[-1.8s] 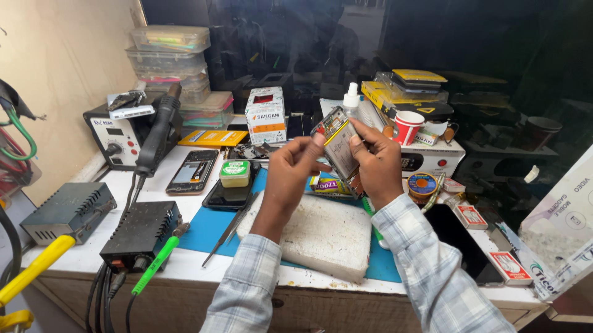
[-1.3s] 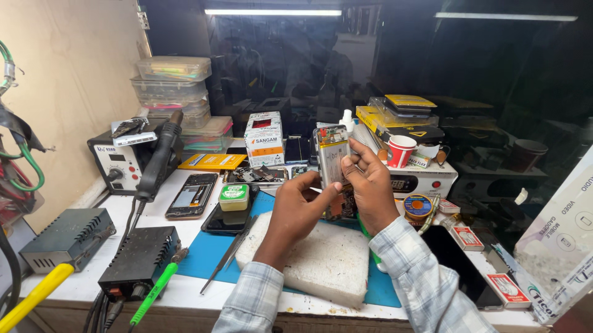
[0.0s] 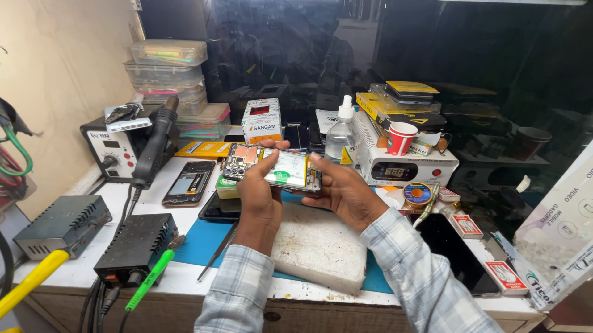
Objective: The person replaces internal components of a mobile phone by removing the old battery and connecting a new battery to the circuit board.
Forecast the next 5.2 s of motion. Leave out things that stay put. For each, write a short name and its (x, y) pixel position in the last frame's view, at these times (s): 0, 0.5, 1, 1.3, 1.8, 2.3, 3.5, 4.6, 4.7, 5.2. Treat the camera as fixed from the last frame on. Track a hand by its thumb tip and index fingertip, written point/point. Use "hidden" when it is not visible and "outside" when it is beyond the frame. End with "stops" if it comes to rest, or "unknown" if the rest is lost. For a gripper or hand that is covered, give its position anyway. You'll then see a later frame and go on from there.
opened smartphone with exposed battery: (272, 168) (274, 170) (278, 170) (261, 173) (256, 179) (261, 180) (265, 181) stops
left hand: (276, 153)/(271, 142) (283, 156)/(274, 143) (287, 157)/(279, 144) (253, 158)/(254, 154) (219, 162)/(252, 153) (225, 160)/(259, 151) stops
right hand: (320, 158)/(304, 168) (317, 165)/(306, 169) (320, 165)/(307, 168) (325, 153)/(317, 145) (301, 193)/(294, 177) (301, 195)/(294, 181) (304, 194)/(295, 183) stops

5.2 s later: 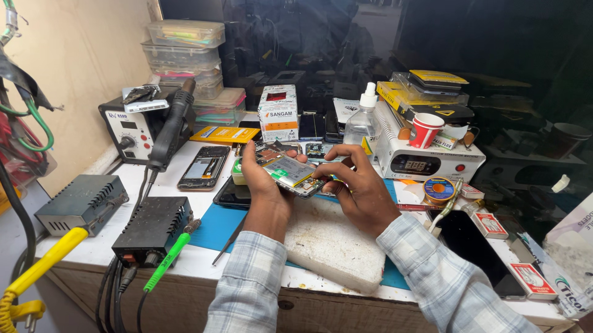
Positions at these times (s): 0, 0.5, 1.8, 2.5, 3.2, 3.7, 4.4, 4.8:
opened smartphone with exposed battery: (286, 169) (285, 169) (281, 167) (307, 166) (312, 166) (312, 166) (329, 152) (333, 147)
left hand: (247, 145)/(281, 137) (248, 145)/(282, 139) (227, 147)/(274, 137) (269, 126)/(330, 129) (315, 146)/(313, 135) (316, 146)/(310, 138) (285, 129)/(331, 134) (328, 143)/(342, 134)
right hand: (326, 187)/(316, 174) (326, 185)/(319, 172) (319, 189)/(328, 172) (327, 177)/(332, 154) (327, 179)/(339, 152) (326, 180)/(339, 152) (347, 159)/(354, 148) (352, 157)/(345, 158)

